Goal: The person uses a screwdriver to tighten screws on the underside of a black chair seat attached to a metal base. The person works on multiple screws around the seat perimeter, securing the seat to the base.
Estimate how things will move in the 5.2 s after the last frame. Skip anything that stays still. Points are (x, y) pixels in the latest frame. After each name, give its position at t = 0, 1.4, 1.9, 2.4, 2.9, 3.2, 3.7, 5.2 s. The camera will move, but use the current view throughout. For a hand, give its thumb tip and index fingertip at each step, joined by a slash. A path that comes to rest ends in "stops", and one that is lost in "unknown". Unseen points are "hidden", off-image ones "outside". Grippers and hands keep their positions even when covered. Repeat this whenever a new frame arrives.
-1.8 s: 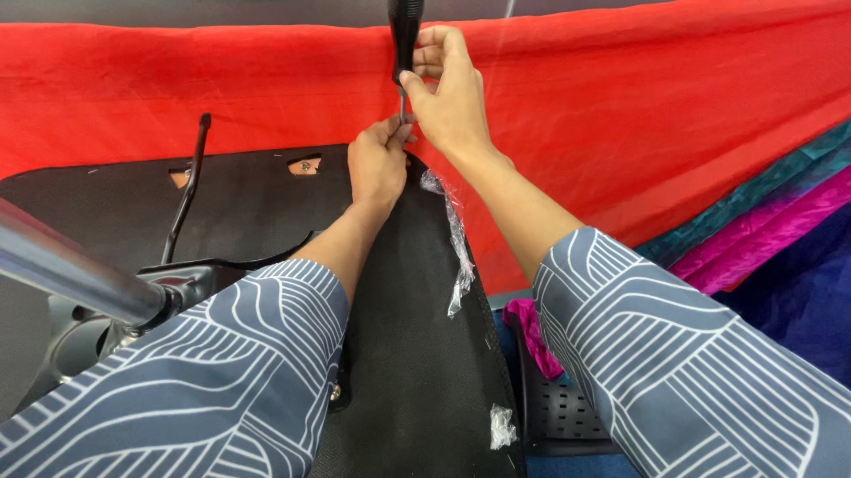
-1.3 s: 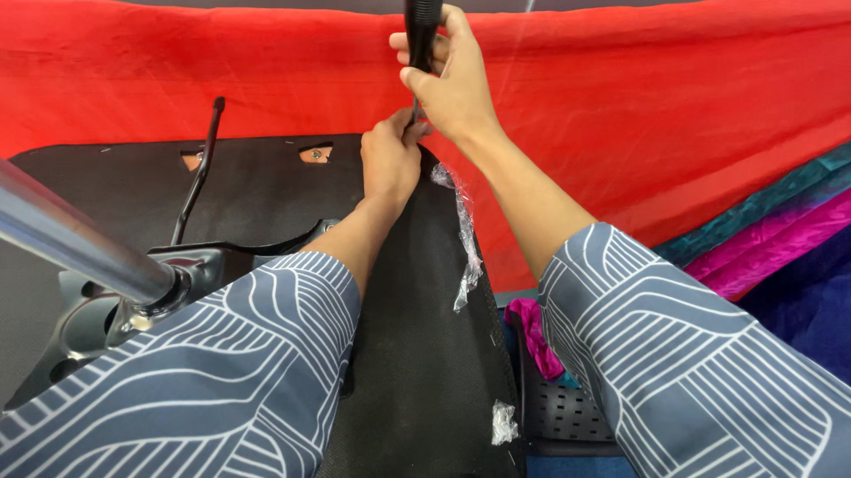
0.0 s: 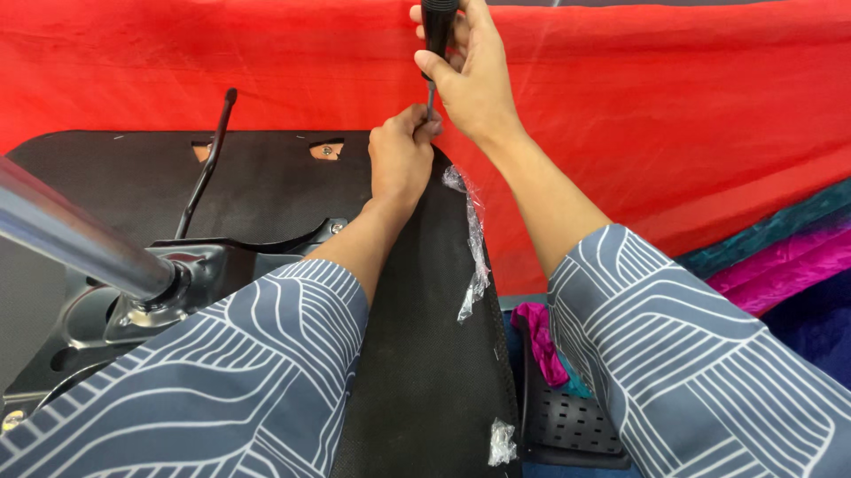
left hand: (429, 122)/(434, 115) (432, 129)/(434, 122) (428, 130)/(435, 126) (432, 130)/(438, 133) (429, 125)/(437, 125) (431, 120)/(431, 103) (435, 114)/(440, 114) (424, 117)/(423, 116)
right hand: (420, 58)/outside (418, 75)/(445, 22) (427, 68)/(442, 5) (437, 58)/outside (421, 45)/outside (415, 47)/(440, 6) (441, 49)/(432, 18) (406, 50)/outside

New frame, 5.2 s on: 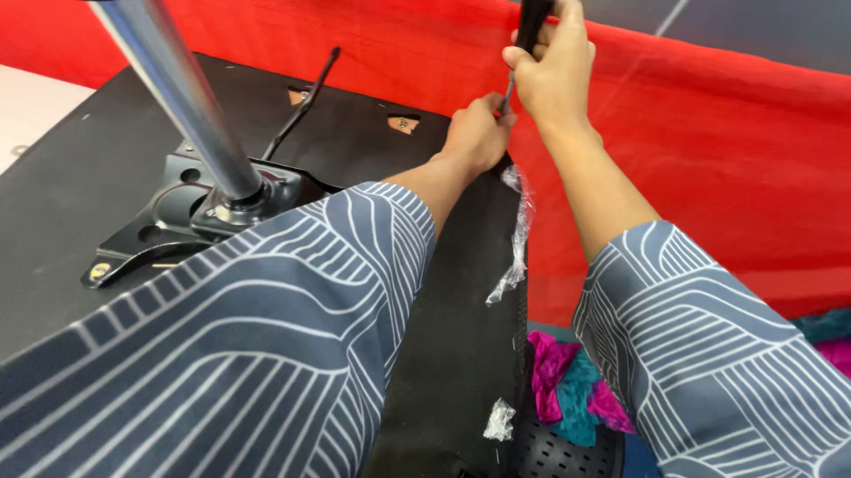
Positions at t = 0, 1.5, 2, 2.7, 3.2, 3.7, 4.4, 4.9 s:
black-handled screwdriver: (525, 37) (519, 39) (423, 22) (133, 237) (107, 359) (95, 407) (62, 404) (52, 382)
left hand: (507, 113)/(505, 113) (502, 121)/(500, 128) (425, 118)/(429, 159) (203, 364)/(232, 381) (177, 444)/(218, 418) (155, 477)/(197, 449) outside/(179, 464) outside/(173, 464)
right hand: (508, 45)/outside (504, 58)/outside outside outside/(20, 219) outside outside outside outside

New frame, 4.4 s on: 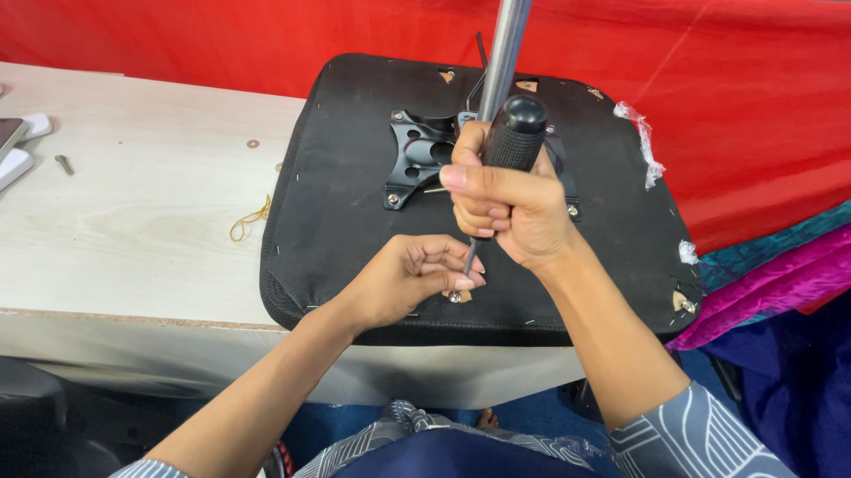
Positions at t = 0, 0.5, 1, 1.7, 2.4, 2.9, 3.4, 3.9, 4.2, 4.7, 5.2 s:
black-handled screwdriver: (501, 179) (500, 166) (494, 175) (492, 184) (485, 162) (463, 171) (483, 156) (475, 170) (479, 160) (483, 177) (492, 182)
left hand: (468, 282)/(480, 270) (466, 270)/(481, 268) (455, 295)/(472, 277) (458, 299)/(466, 282) (456, 294)/(463, 280) (463, 283)/(472, 285) (462, 278)/(475, 270) (473, 277)/(486, 291) (474, 279)/(487, 279) (477, 283)/(494, 282) (472, 284)/(488, 274)
right hand: (455, 173)/(486, 180) (460, 167)/(490, 169) (441, 205)/(478, 195) (439, 211)/(477, 206) (425, 162)/(459, 179) (413, 195)/(446, 188) (420, 138)/(455, 160) (438, 200)/(440, 191) (438, 160)/(454, 145) (461, 222)/(464, 183) (468, 237)/(470, 180)

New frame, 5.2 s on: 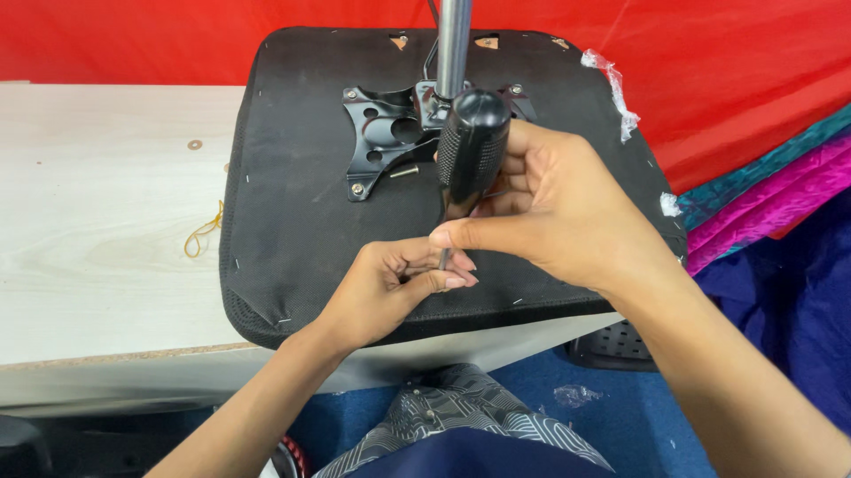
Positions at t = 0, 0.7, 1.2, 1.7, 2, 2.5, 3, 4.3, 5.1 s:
black-handled screwdriver: (465, 173) (457, 172) (451, 169) (444, 163) (458, 167) (461, 160) (460, 170) (458, 163) (451, 164)
left hand: (456, 280)/(472, 266) (452, 282)/(468, 270) (458, 278)/(468, 276) (450, 273)/(467, 271) (453, 275)/(471, 267) (449, 268)/(463, 259) (453, 279)/(466, 268) (450, 294)/(471, 276) (442, 284)/(464, 284)
right hand: (445, 237)/(440, 172) (429, 235)/(441, 197) (419, 240)/(427, 197) (422, 231)/(420, 196) (431, 237)/(440, 202) (429, 235)/(433, 194) (443, 240)/(449, 193) (459, 225)/(449, 150) (445, 227)/(434, 187)

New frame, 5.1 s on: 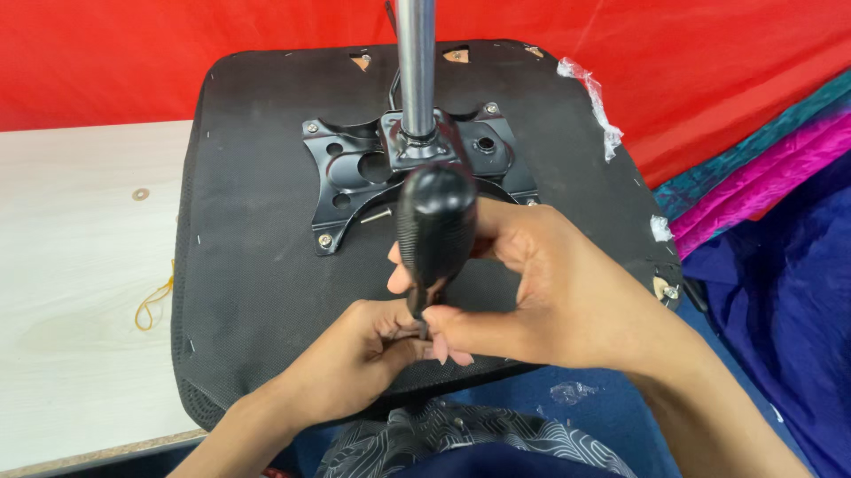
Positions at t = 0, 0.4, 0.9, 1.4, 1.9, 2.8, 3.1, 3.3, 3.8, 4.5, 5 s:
black-handled screwdriver: (431, 248) (451, 243) (479, 248) (510, 284) (487, 267) (508, 255) (473, 233) (461, 239) (462, 261) (472, 247) (482, 234)
left hand: (432, 354)/(456, 354) (444, 362)/(453, 353) (438, 357)/(453, 340) (441, 359)/(460, 352) (448, 364)/(460, 359) (450, 346)/(464, 332) (450, 337)/(478, 346) (439, 334)/(470, 337) (437, 353)/(432, 340) (445, 362)/(444, 346) (433, 365)/(451, 354)
right hand: (430, 327)/(413, 275) (441, 324)/(432, 260) (455, 331)/(442, 282) (470, 352)/(455, 307) (435, 340)/(425, 267) (444, 322)/(426, 239) (440, 309)/(421, 205) (435, 325)/(410, 232) (445, 345)/(411, 266) (445, 338)/(442, 261) (442, 320)/(437, 249)

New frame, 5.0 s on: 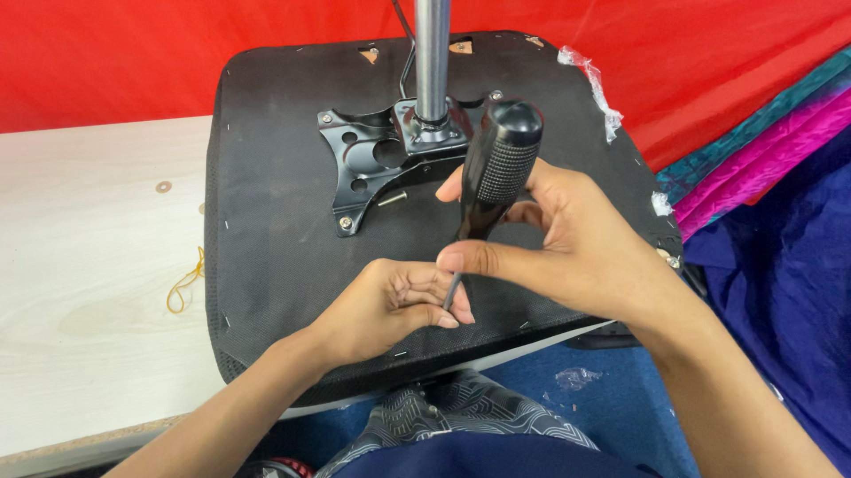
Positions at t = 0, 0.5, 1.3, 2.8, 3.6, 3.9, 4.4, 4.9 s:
black-handled screwdriver: (493, 186) (503, 191) (490, 167) (470, 198) (498, 209) (515, 229) (500, 212) (491, 193)
left hand: (448, 321)/(464, 311) (462, 314)/(485, 320) (458, 318)/(473, 306) (461, 318)/(476, 312) (441, 323)/(474, 316) (452, 317)/(472, 303) (445, 311)/(472, 300) (452, 318)/(483, 297)
right hand: (459, 266)/(452, 202) (473, 259)/(454, 163) (472, 241)/(462, 160) (446, 279)/(430, 228) (470, 278)/(450, 222) (463, 294)/(451, 238) (470, 287)/(464, 178) (471, 257)/(476, 156)

